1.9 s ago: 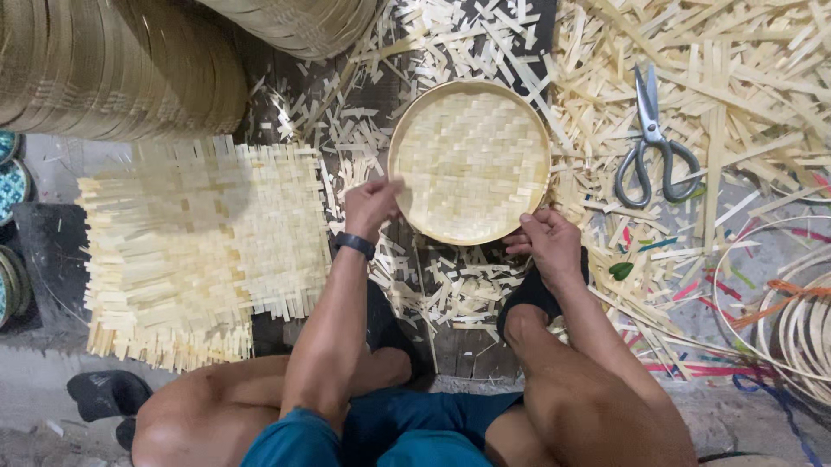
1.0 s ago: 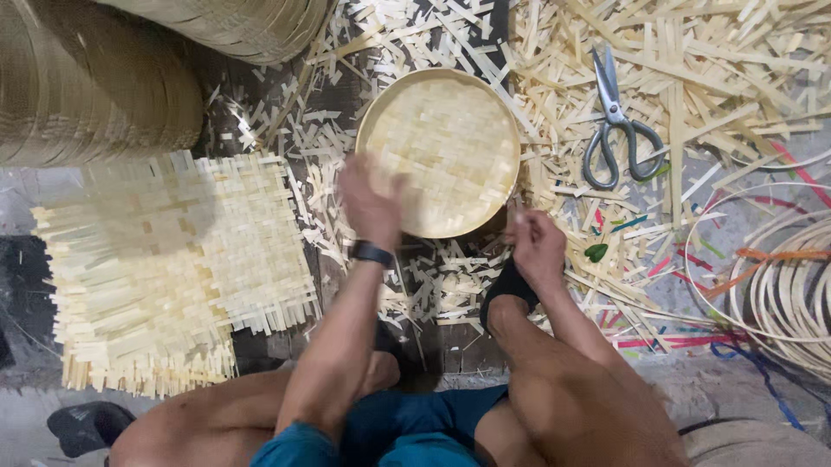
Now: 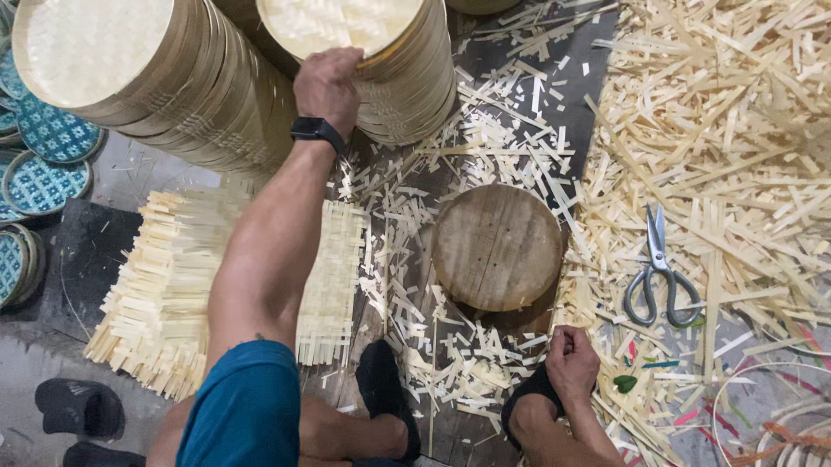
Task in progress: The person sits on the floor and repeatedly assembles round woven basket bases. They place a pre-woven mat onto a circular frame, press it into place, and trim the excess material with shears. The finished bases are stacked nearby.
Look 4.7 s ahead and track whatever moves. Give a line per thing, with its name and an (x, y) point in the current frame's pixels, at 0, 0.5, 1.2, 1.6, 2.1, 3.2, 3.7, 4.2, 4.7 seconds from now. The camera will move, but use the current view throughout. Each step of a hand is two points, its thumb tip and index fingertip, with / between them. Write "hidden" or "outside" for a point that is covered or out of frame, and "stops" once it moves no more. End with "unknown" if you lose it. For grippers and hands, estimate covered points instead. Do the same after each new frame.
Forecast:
round woven basket base: (340, 18) (373, 15) stops
woven bamboo mat: (292, 275) (292, 275) (292, 275) (292, 275) (292, 273) (505, 241) (503, 252) (512, 254) (512, 254)
left hand: (341, 59)/(359, 50) (369, 97)/(398, 61) (393, 255)/(402, 246) (286, 278)/(231, 292) (307, 322)/(309, 319) (431, 262)/(413, 258) (429, 263)/(407, 248) (377, 228)/(347, 209) (520, 212)/(523, 212)
right hand: (558, 331)/(560, 331) (558, 332)/(560, 333) (535, 312)/(533, 319) (516, 322)/(511, 329) (523, 325)/(518, 327) (553, 293)/(559, 287) (738, 346)/(756, 343) outside outside

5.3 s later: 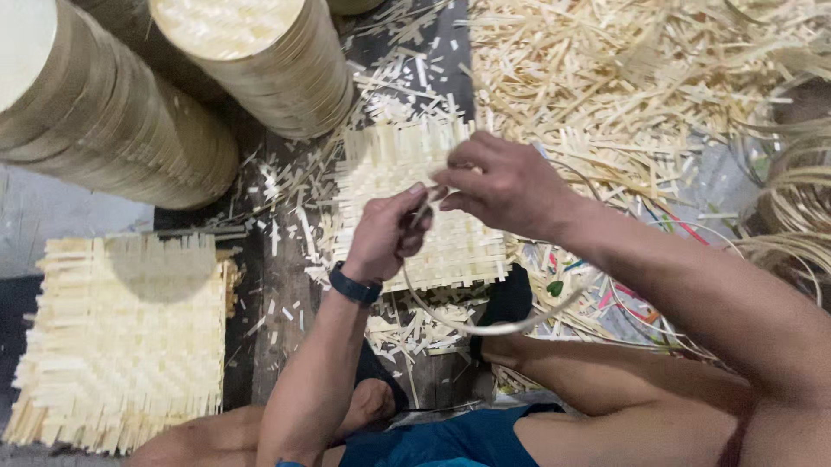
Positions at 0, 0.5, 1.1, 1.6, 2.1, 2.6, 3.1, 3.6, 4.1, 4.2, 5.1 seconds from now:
thin bamboo hoop: (500, 246) (484, 281) (398, 177) (412, 209) (409, 207) (407, 218) (412, 223) (414, 227) (416, 230) (416, 228) (422, 225)
left hand: (411, 182)/(433, 202) (385, 167)/(405, 227) (296, 189)/(317, 192) (321, 200)/(328, 218) (321, 207)/(331, 223) (345, 226)/(341, 217) (355, 238)/(350, 231) (357, 244)/(350, 236) (360, 246)/(354, 240) (359, 246)/(353, 240) (406, 175)/(405, 178)
right hand: (447, 201)/(443, 179) (412, 219)/(409, 212) (463, 187)/(467, 183) (470, 144)/(480, 173) (480, 173)/(474, 185) (464, 208)/(467, 201) (466, 214)/(469, 209) (467, 216)/(471, 212) (469, 218)/(473, 214) (469, 215)/(473, 213) (406, 259)/(404, 237)

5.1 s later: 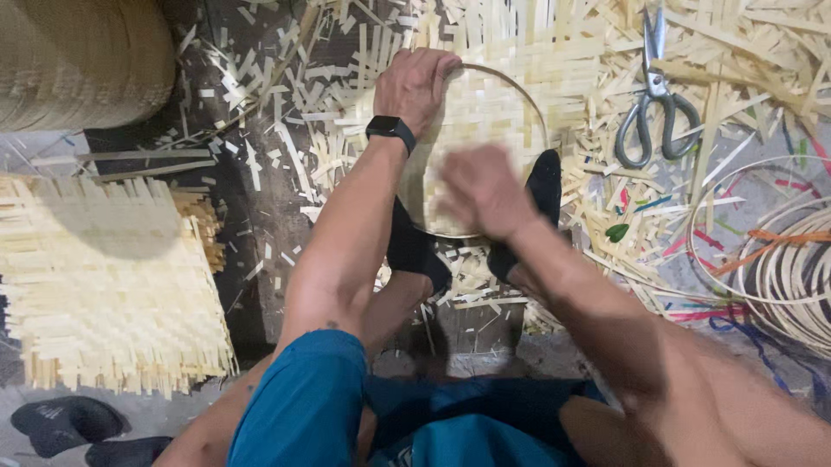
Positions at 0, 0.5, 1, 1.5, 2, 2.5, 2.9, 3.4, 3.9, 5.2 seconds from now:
woven bamboo mat: (470, 136) (472, 141) (464, 150) (463, 155) (448, 165) (450, 170) (473, 156) (473, 156) (458, 148) (485, 145)
thin bamboo hoop: (467, 150) (465, 149) (464, 153) (463, 158) (454, 165) (458, 166) (472, 160) (472, 160) (465, 140) (484, 145)
round wooden mold: hidden hidden hidden hidden hidden hidden hidden hidden (466, 129) (486, 142)
left hand: (450, 59)/(448, 60) (459, 50)/(442, 68) (460, 55)/(438, 75) (455, 65)/(437, 76) (381, 119)/(366, 112) (385, 125)/(387, 129) (355, 151)/(348, 149) (372, 140)/(378, 142) (327, 107)/(343, 91) (497, 147)/(433, 116)
right hand: (438, 202)/(439, 169) (496, 60)/(500, 54) (517, 69)/(516, 102) (521, 71)/(516, 109) (395, 69)/(406, 84) (390, 96)/(424, 94) (648, 157)/(686, 139) (544, 195)/(567, 172) (634, 98)/(579, 108) (633, 121)/(664, 107)

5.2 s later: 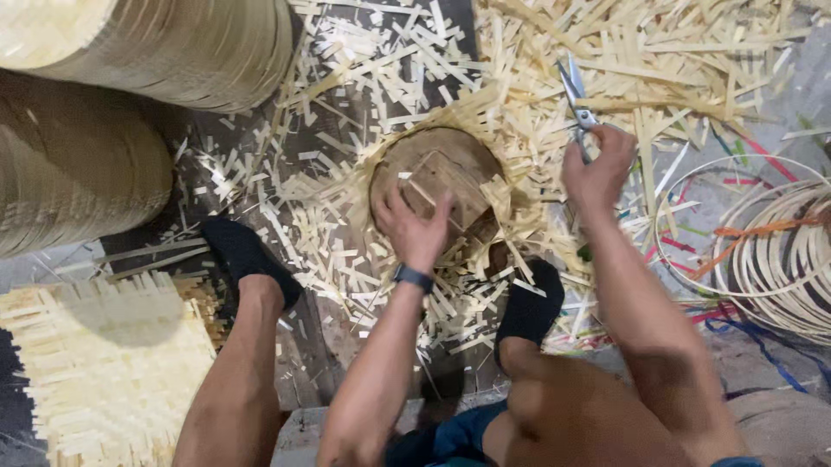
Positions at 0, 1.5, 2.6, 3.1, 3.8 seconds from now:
woven bamboo mat: (439, 195) (450, 200) (442, 214) (434, 220) (429, 217)
thin bamboo hoop: (439, 195) (450, 203) (445, 214) (436, 220) (430, 217)
round wooden mold: (439, 192) (451, 198) (448, 212) (438, 217) (431, 216)
metal shears: (584, 119) (545, 176) (528, 167) (505, 163) (501, 154)
left hand: (449, 195)/(388, 179) (479, 231)/(420, 171) (437, 244)/(453, 176) (472, 243)/(411, 187) (448, 246)/(419, 179)
right hand: (567, 149)/(590, 132) (550, 200)/(572, 174) (540, 176)/(565, 166) (525, 172)/(537, 154) (521, 160)/(527, 150)

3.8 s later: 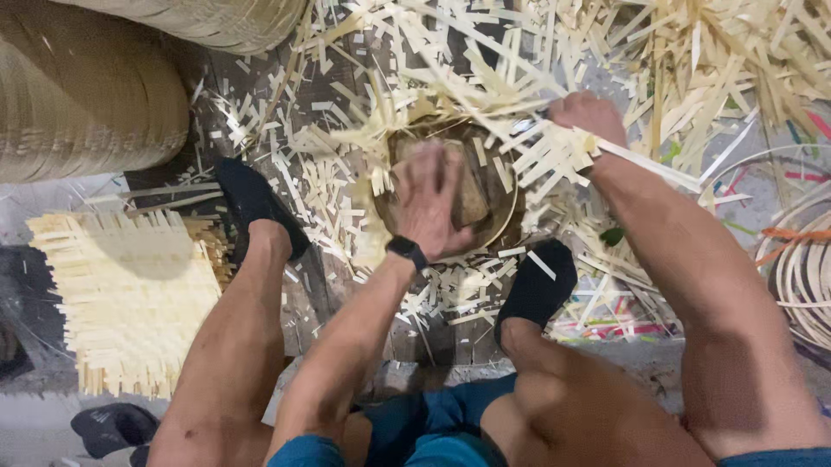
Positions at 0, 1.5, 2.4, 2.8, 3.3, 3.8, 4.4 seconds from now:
metal shears: (535, 125) hidden (494, 132) (493, 127) (533, 148) (539, 143) (683, 78)
left hand: (461, 221)/(435, 147) (495, 192)/(418, 154) (475, 239)/(486, 168) (494, 214)/(452, 156) (474, 244)/(477, 173) (462, 256)/(480, 188) (467, 187)/(399, 164)
right hand: (557, 134)/(566, 122) (560, 126)/(573, 115) (556, 136)/(567, 139) (552, 136)/(552, 126) (549, 150)/(566, 138) (549, 152)/(579, 146) (656, 98)/(663, 114)

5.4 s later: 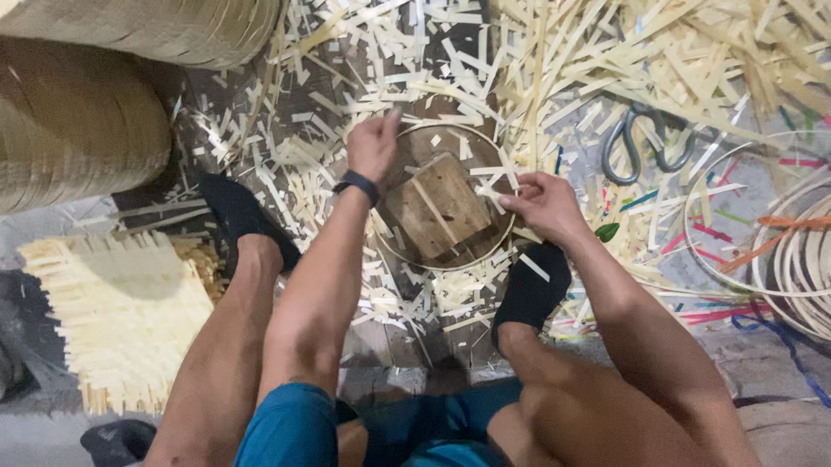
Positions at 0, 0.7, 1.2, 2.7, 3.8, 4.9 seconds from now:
woven bamboo mat: (443, 196) (443, 201) (442, 193) (476, 179) (470, 159) (426, 175)
thin bamboo hoop: (443, 196) (443, 201) (442, 193) (479, 184) (474, 161) (426, 175)
round wooden mold: (441, 201) (442, 206) (441, 198) hidden (499, 188) hidden
left hand: (400, 111)/(396, 132) (438, 126)/(430, 132) (372, 209)/(370, 213) (446, 268)/(446, 218) (437, 223)/(428, 176) (352, 123)/(342, 114)
right hand: (505, 200)/(518, 187) (503, 211)/(510, 203) (509, 213)/(512, 214) (512, 205)/(491, 161) (511, 196)/(493, 169) (517, 243)/(519, 232)

